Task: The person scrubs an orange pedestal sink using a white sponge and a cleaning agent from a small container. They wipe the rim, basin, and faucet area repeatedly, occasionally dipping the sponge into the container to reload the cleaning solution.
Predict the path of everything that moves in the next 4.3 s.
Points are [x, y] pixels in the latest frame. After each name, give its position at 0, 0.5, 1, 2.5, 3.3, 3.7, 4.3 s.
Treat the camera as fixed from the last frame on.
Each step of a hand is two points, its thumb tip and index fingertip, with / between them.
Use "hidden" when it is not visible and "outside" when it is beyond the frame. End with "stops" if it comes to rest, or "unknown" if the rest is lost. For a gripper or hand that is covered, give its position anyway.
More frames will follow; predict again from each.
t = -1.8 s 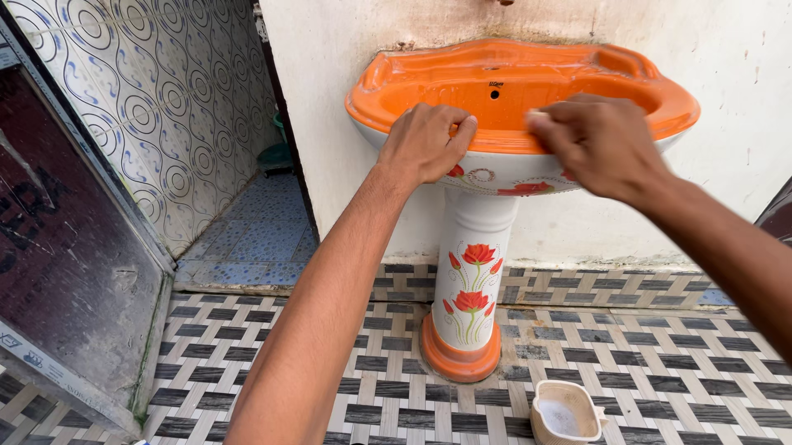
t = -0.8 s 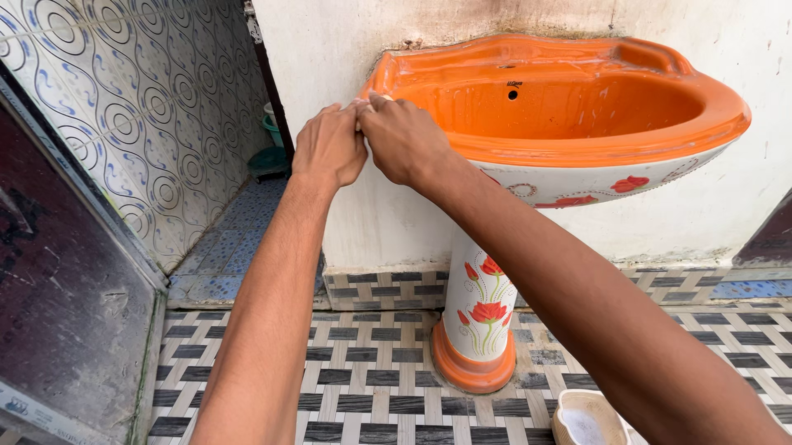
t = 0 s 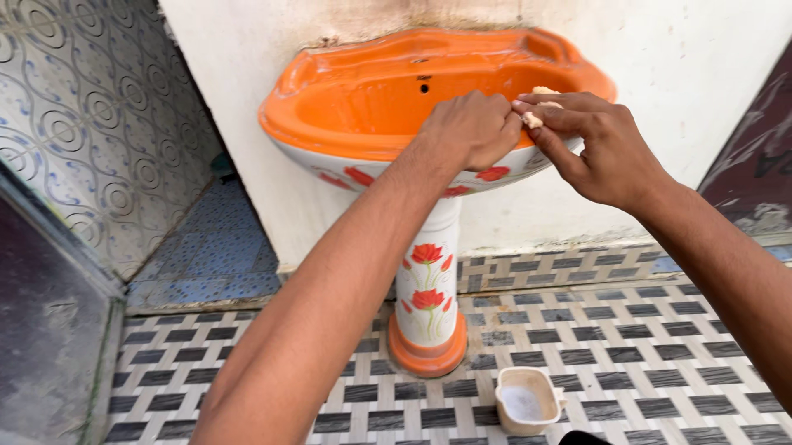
small off-white sponge: [535, 111] [552, 110] [490, 119] [517, 114] [517, 110] [448, 126] [578, 100]
left hand: [513, 114]/[496, 130] [482, 121]/[432, 138] [449, 122]/[425, 137] [439, 123]/[410, 135] [489, 115]/[465, 127] [444, 120]/[413, 141] [506, 109]/[462, 137]
right hand: [533, 127]/[521, 110] [548, 124]/[539, 112] [495, 144]/[482, 126] [529, 129]/[512, 119] [519, 140]/[512, 134] [455, 147]/[451, 141] [586, 111]/[576, 106]

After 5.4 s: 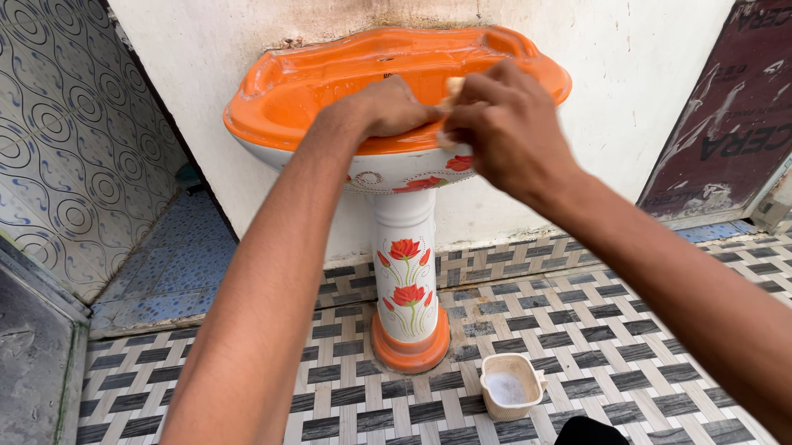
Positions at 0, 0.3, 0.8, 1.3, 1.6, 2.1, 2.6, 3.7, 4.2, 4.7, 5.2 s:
small off-white sponge: [449, 109] [411, 129] [532, 103] [564, 87] [545, 94] [432, 135] [540, 98] [564, 78] [535, 106] [334, 138] [317, 136]
left hand: [438, 115]/[407, 124] [409, 125]/[388, 131] [425, 126]/[392, 123] [421, 125]/[388, 122] [419, 126]/[388, 121] [425, 123]/[391, 117] [442, 124]/[397, 118] [450, 115]/[410, 113] [437, 110]/[406, 106] [328, 118]/[318, 140] [301, 124]/[298, 147]
right hand: [451, 128]/[449, 125] [416, 139]/[416, 136] [544, 109]/[534, 109] [563, 89]/[564, 83] [548, 97]/[544, 92] [445, 155]/[437, 153] [560, 82]/[544, 102] [556, 77]/[564, 73] [537, 113]/[535, 105] [341, 135]/[340, 127] [329, 138]/[337, 133]

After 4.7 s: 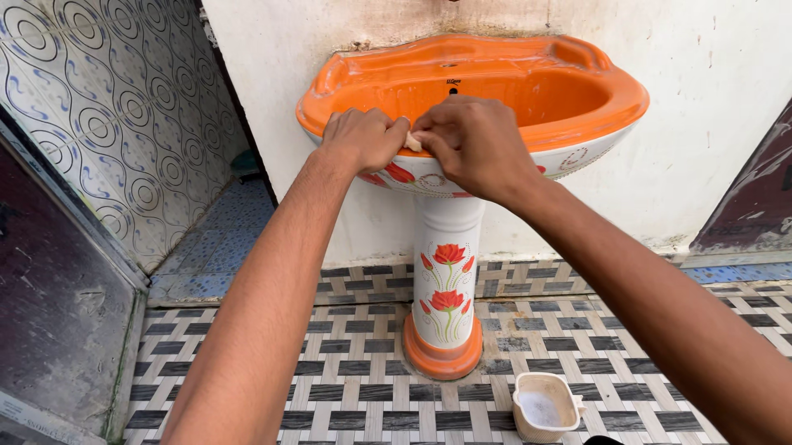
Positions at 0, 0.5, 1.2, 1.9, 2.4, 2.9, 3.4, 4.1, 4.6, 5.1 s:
small off-white sponge: [413, 141] [398, 138] [438, 132] [278, 129] [289, 128] [303, 128] [405, 158] [485, 133] hidden hidden
left hand: [403, 123]/[388, 142] [376, 126]/[368, 147] [365, 131]/[362, 146] [275, 139]/[273, 86] [269, 147]/[265, 94] [301, 128]/[316, 109] [395, 131]/[395, 149] [441, 132]/[418, 131] [424, 122]/[413, 126] [429, 130]/[410, 135]
right hand: [420, 138]/[420, 131] [410, 140]/[416, 136] [453, 140]/[456, 135] [287, 126]/[285, 128] [283, 126]/[288, 119] [308, 131]/[326, 138] [424, 165]/[417, 147] [505, 124]/[508, 140] [453, 128]/[453, 130] [511, 128]/[523, 144]

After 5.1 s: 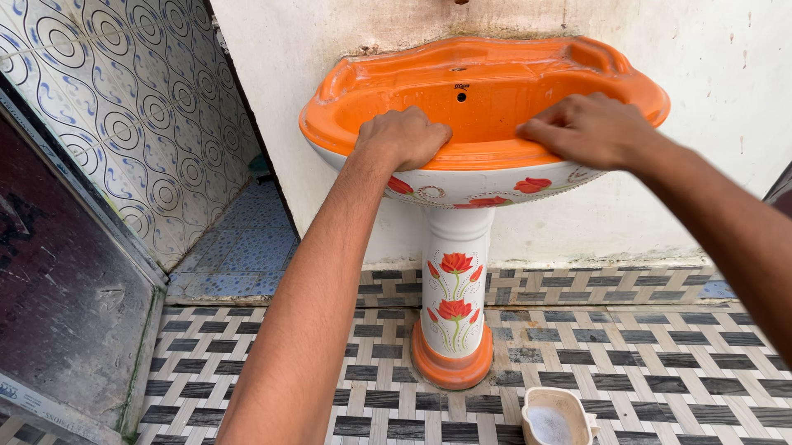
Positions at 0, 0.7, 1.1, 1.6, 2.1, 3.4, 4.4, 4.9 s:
small off-white sponge: hidden [455, 132] [411, 139] [560, 114] [623, 64] [407, 132] [478, 156] [408, 166]
left hand: [440, 133]/[420, 137] [423, 115]/[423, 115] [397, 124]/[400, 131] [402, 131]/[406, 139] [403, 125]/[401, 137] [413, 122]/[399, 124] [412, 160]/[399, 174] [411, 175]/[403, 185]
right hand: [528, 130]/[541, 145] [450, 140]/[455, 135] [406, 144]/[414, 137] [583, 106]/[577, 114] [636, 69]/[642, 66] [412, 132]/[412, 143] [492, 149]/[496, 160] [414, 161]/[417, 171]

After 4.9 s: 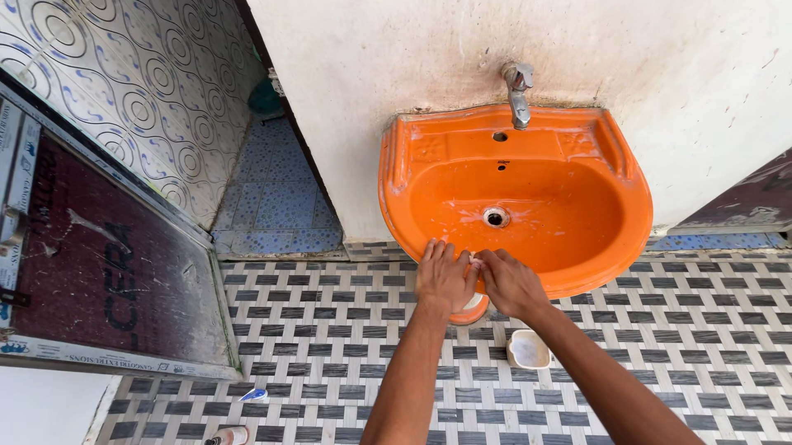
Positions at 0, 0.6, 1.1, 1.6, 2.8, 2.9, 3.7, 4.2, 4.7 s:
small off-white sponge: [476, 262] [525, 267] hidden hidden [396, 130] [399, 135] [394, 149] [397, 132] [393, 160]
left hand: [477, 265]/[464, 254] [477, 268]/[463, 260] [465, 254]/[461, 238] [424, 216]/[423, 187] [384, 135]/[389, 124] [386, 138]/[389, 131] [386, 166]/[386, 153] [389, 168]/[388, 156] [387, 171]/[387, 160]
right hand: [483, 266]/[480, 260] [535, 276]/[533, 267] [469, 259]/[473, 245] [426, 225]/[424, 214] [397, 136]/[401, 127] [397, 144]/[401, 133] [403, 159]/[397, 144] [406, 139]/[395, 129] [400, 173]/[393, 161]

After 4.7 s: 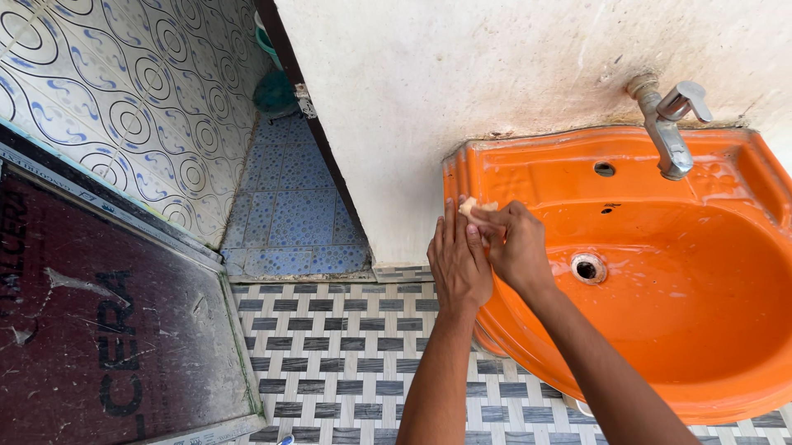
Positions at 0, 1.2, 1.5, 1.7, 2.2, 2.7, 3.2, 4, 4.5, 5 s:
small off-white sponge: [474, 208] [488, 177] [489, 172] [489, 174] [493, 190] [494, 206] [540, 159] [488, 137] [505, 150] [514, 166]
left hand: [469, 226]/[460, 202] [486, 163]/[462, 143] [483, 162]/[463, 145] [481, 161]/[462, 144] [481, 174]/[459, 148] [481, 185]/[455, 152] [473, 190]/[450, 159] [477, 174]/[456, 148] stops
right hand: [484, 225]/[474, 209] [491, 180]/[491, 180] [490, 175]/[492, 172] [495, 183]/[490, 180] [505, 205]/[494, 199] [509, 214]/[496, 208] [565, 163]/[550, 151] [495, 138]/[492, 133] [526, 153]/[516, 143] [535, 174]/[527, 160]

